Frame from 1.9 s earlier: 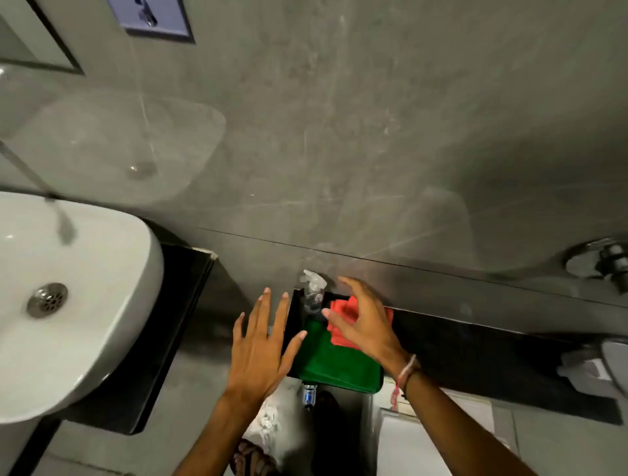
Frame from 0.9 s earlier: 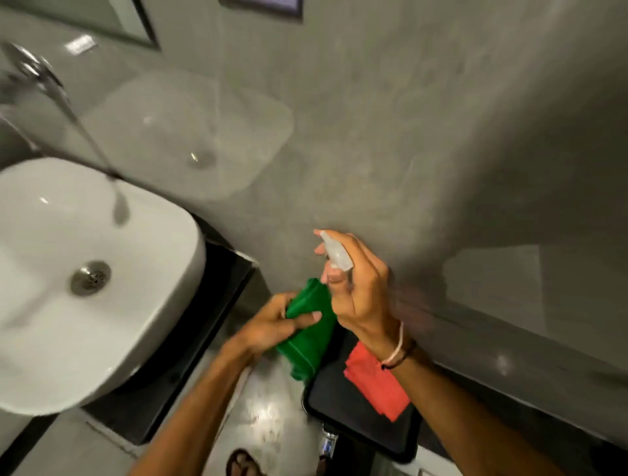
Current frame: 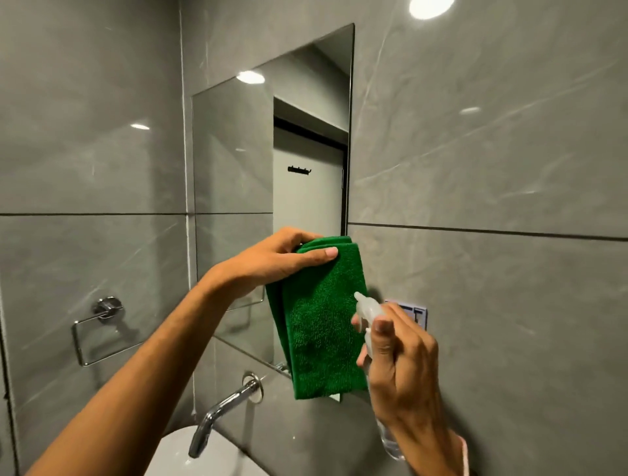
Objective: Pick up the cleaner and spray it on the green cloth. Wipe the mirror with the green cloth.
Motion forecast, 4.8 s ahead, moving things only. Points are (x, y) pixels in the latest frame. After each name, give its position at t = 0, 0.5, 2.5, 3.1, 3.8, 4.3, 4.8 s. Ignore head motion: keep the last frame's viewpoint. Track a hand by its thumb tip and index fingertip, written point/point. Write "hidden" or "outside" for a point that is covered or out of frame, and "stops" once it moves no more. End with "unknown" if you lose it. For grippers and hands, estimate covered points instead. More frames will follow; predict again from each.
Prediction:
clear spray bottle: (372, 353) (403, 431) hidden hidden hidden hidden hidden
green cloth: (321, 319) (349, 338) (282, 184) (307, 80) (246, 193) (276, 140) (257, 333)
left hand: (335, 252)/(338, 267) (359, 268)/(363, 283) (239, 154)/(276, 139) (322, 77)/(315, 41) (250, 185)/(233, 170) (287, 141)/(280, 113) (253, 331)/(237, 329)
right hand: (389, 313)/(353, 331) (395, 415)/(381, 424) (353, 143)/(366, 133) (354, 132)/(360, 87) (352, 127)/(363, 77) (353, 159)/(366, 95) (347, 152)/(362, 90)

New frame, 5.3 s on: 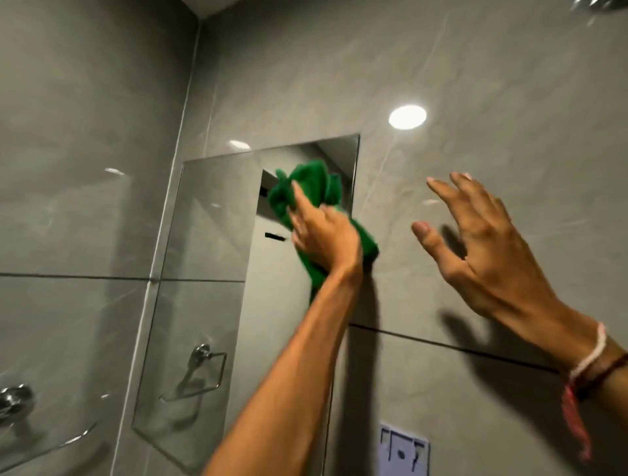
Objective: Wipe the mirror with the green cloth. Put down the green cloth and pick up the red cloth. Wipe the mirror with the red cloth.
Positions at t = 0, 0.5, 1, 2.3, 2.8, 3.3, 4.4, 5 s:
green cloth: (319, 211) (616, 186) outside hidden hidden hidden hidden hidden
red cloth: hidden hidden hidden outside outside (267, 286) (189, 251) (333, 202)
left hand: (324, 209)/(291, 183) (596, 245)/(538, 134) outside outside outside (250, 268)/(256, 242) (184, 241)/(172, 231) (345, 209)/(349, 173)
right hand: (417, 225)/(428, 181) (604, 152)/(605, 134) outside unknown

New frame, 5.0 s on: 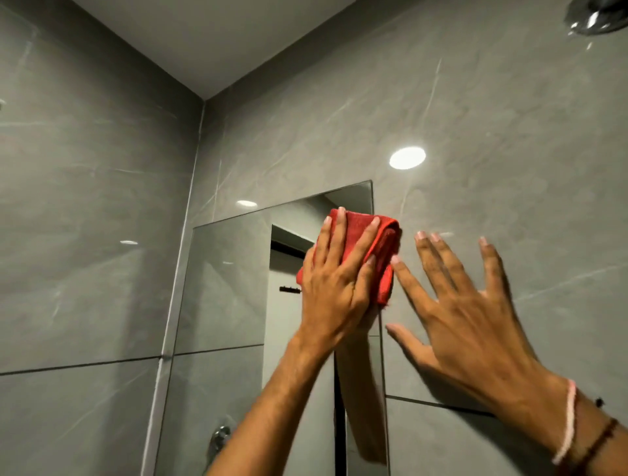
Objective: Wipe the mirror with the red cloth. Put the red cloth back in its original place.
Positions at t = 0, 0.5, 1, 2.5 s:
red cloth: (358, 253) (178, 420) outside hidden
left hand: (370, 258)/(369, 219) (177, 415)/(162, 404) outside unknown
right hand: (396, 324)/(409, 258) (386, 317)/(394, 252) (392, 333)/(398, 266) unknown

